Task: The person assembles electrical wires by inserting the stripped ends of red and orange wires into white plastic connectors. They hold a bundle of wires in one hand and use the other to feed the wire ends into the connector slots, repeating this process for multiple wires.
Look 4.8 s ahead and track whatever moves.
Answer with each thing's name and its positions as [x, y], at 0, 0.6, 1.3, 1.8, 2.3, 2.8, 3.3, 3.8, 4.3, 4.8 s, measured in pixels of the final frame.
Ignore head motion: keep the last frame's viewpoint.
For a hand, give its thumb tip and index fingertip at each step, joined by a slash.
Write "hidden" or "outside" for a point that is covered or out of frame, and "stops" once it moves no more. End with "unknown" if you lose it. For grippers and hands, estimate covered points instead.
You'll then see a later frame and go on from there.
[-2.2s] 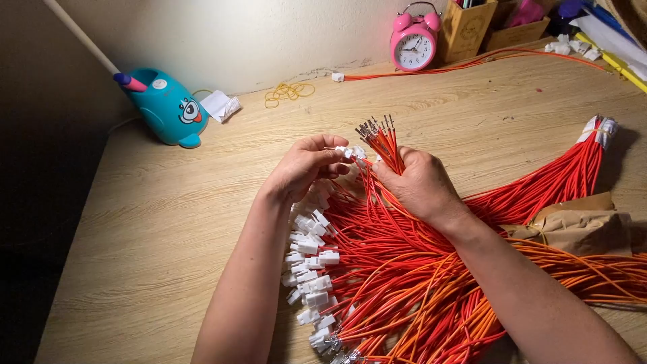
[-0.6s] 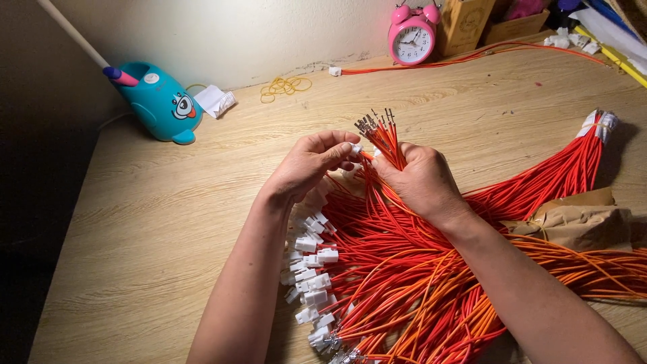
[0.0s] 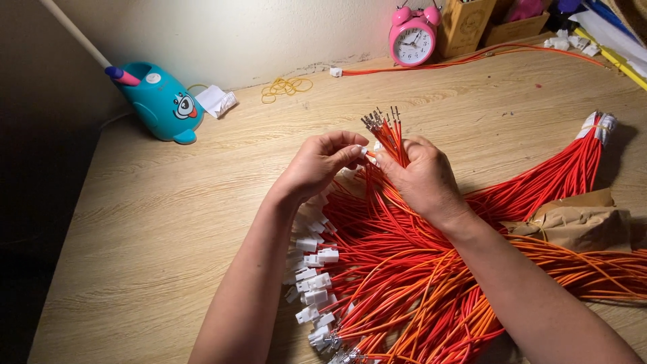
white plastic connector on red wire: hidden hidden hidden hidden hidden [332, 145] [338, 144] [338, 142] [346, 141] [357, 145]
left hand: [362, 149]/[366, 143] [364, 135]/[367, 130] [351, 140]/[356, 130] [317, 166]/[313, 158] [308, 168]/[313, 164] [332, 144]/[335, 136] [348, 137]/[341, 134] [343, 142]/[341, 122] [348, 139]/[347, 128] [363, 141]/[359, 135]
right hand: [380, 152]/[391, 159] [365, 158]/[374, 167] [361, 158]/[376, 172] [365, 167]/[374, 171] [368, 165]/[376, 172] [367, 164]/[374, 170] [370, 163]/[377, 168] [373, 163]/[382, 168] [375, 164]/[385, 170] [379, 159]/[389, 168]

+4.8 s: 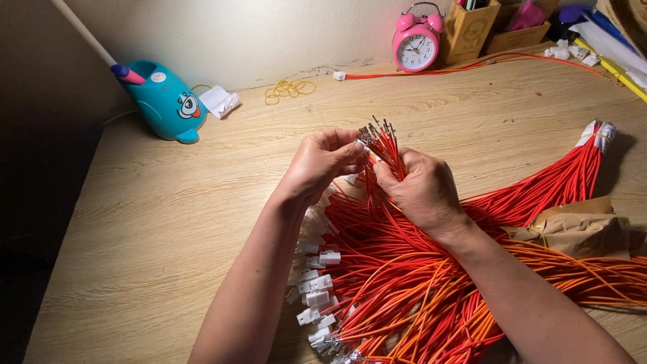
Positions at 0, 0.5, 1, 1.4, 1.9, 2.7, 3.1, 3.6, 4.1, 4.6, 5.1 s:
white plastic connector on red wire: [361, 148] [359, 146] [364, 144] [370, 137] [368, 142] [359, 146] hidden hidden hidden hidden hidden
white plastic connector on red wire: hidden hidden hidden hidden hidden hidden hidden hidden hidden [329, 146] [348, 145]
left hand: [367, 144]/[363, 138] [365, 148]/[358, 138] [367, 131]/[368, 135] [367, 134]/[365, 133] [363, 137]/[363, 132] [331, 144]/[323, 125] [325, 170]/[326, 167] [331, 169]/[326, 165] [337, 173]/[313, 164] [341, 144]/[333, 137] [344, 134]/[340, 135]
right hand: [382, 162]/[392, 171] [378, 155]/[384, 154] [367, 161]/[377, 168] [379, 149]/[387, 178] [376, 153]/[386, 174] [375, 161]/[384, 169] [374, 163]/[381, 167] [374, 163]/[381, 168] [377, 160]/[384, 167] [371, 167]/[381, 173] [371, 164]/[384, 168]

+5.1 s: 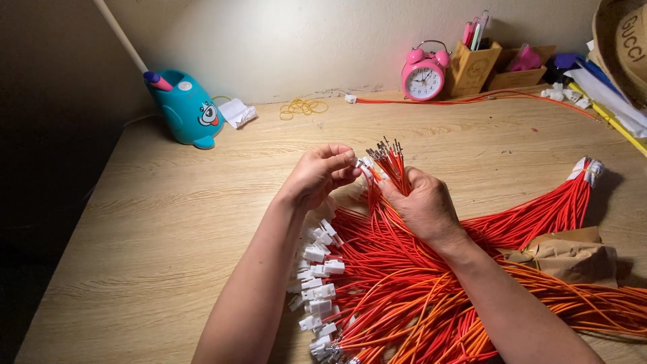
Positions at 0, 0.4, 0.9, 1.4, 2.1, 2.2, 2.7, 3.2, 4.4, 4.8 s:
bundle of red and orange wires with metal tips: [396, 174] [394, 176] [393, 177] [394, 175] [394, 177] [396, 177] [395, 175] [399, 174] [402, 171] [413, 169]
white plastic connector on red wire: [357, 162] [358, 164] [360, 163] [365, 162] [367, 165] [368, 165] [368, 164] [375, 170] [371, 162] [371, 162]
left hand: [355, 152]/[350, 152] [354, 153]/[350, 153] [353, 151]/[348, 151] [359, 155]/[352, 152] [366, 160]/[363, 160] [365, 161]/[363, 160] [368, 158]/[370, 159] [374, 167]/[373, 164] [372, 153]/[373, 154] [370, 158]/[371, 158]
right hand: [378, 181]/[390, 185] [381, 182]/[390, 189] [385, 184]/[397, 193] [385, 182]/[400, 193] [384, 183]/[393, 193] [384, 180]/[394, 192] [382, 179]/[390, 192] [385, 181]/[388, 184] [384, 172]/[390, 190] [395, 164]/[393, 186]

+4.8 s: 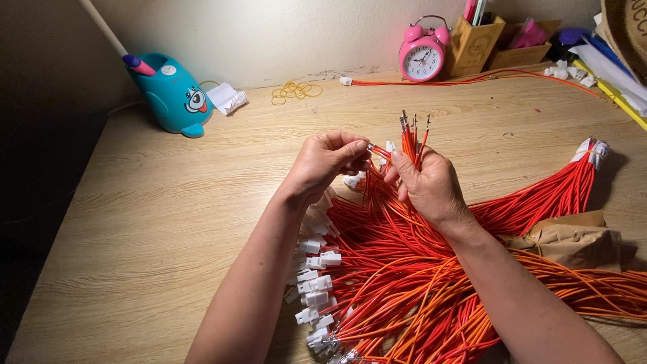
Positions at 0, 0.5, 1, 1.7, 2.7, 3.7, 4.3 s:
bundle of red and orange wires with metal tips: [411, 154] [418, 152] [412, 152] [410, 153] [374, 187] [394, 164] [410, 169]
left hand: [366, 144]/[368, 144] [368, 148]/[369, 146] [364, 152]/[364, 147] [333, 181]/[329, 184] [314, 200]/[306, 207] [318, 171]/[312, 170] [333, 142]/[335, 131]
right hand: [393, 149]/[391, 172] [390, 149]/[402, 161] [383, 164]/[394, 168] [385, 155]/[391, 173] [353, 202]/[358, 199] [374, 176]/[382, 169] [381, 166]/[393, 158]

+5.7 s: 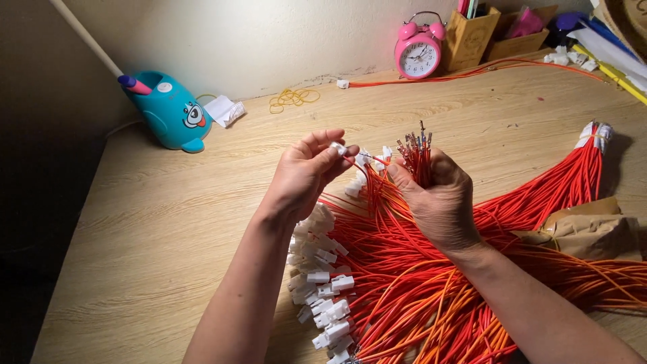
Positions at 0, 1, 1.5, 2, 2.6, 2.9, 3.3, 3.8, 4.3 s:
bundle of red and orange wires with metal tips: [420, 169] [411, 174] [406, 167] [416, 161] [408, 174] [404, 181] [410, 171] [417, 159] [407, 160]
white plastic connector on red wire: [339, 149] [355, 155] [349, 156] [353, 151] [361, 153] [358, 150] [367, 156] [360, 152] [365, 152]
left hand: [339, 149]/[343, 132] [352, 154]/[357, 138] [366, 159]/[362, 141] [363, 151]/[364, 139] [359, 145]/[360, 143] [362, 145]/[359, 144] [374, 153]/[369, 149] [370, 150]/[357, 138] [369, 155]/[368, 142]
right hand: [388, 165]/[402, 157] [382, 175]/[398, 179] [378, 166]/[390, 174] [381, 166]/[389, 166] [382, 172]/[392, 183] [387, 184]/[396, 194] [382, 171]/[391, 181] [390, 160]/[394, 156] [388, 168]/[391, 168]

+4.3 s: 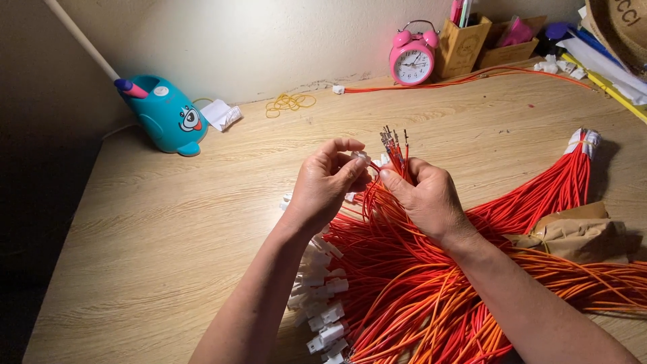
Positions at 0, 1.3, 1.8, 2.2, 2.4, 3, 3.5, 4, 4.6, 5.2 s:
bundle of red and orange wires with metal tips: [400, 165] [415, 160] [418, 153] [425, 154] [421, 156] [405, 160] [397, 164] [396, 163] [401, 164] [400, 167]
white plastic connector on red wire: [360, 157] [365, 150] [374, 144] [363, 148] hidden hidden hidden hidden hidden hidden
white plastic connector on red wire: hidden hidden hidden hidden hidden hidden hidden [308, 189] [323, 162] [358, 161]
left hand: [363, 159]/[363, 147] [364, 149]/[378, 141] [384, 115]/[388, 120] [374, 153]/[374, 140] [389, 123]/[382, 123] [372, 161]/[372, 154] [309, 197]/[308, 186] [310, 199]/[308, 185] [329, 168]/[331, 157] [352, 161]/[359, 152]
right hand: [382, 172]/[385, 172] [393, 163]/[399, 168] [398, 157]/[398, 158] [404, 155]/[414, 154] [401, 156]/[408, 152] [380, 162]/[392, 183] [377, 170]/[384, 178] [380, 169]/[384, 179] [384, 165]/[394, 177] [382, 166]/[397, 177]

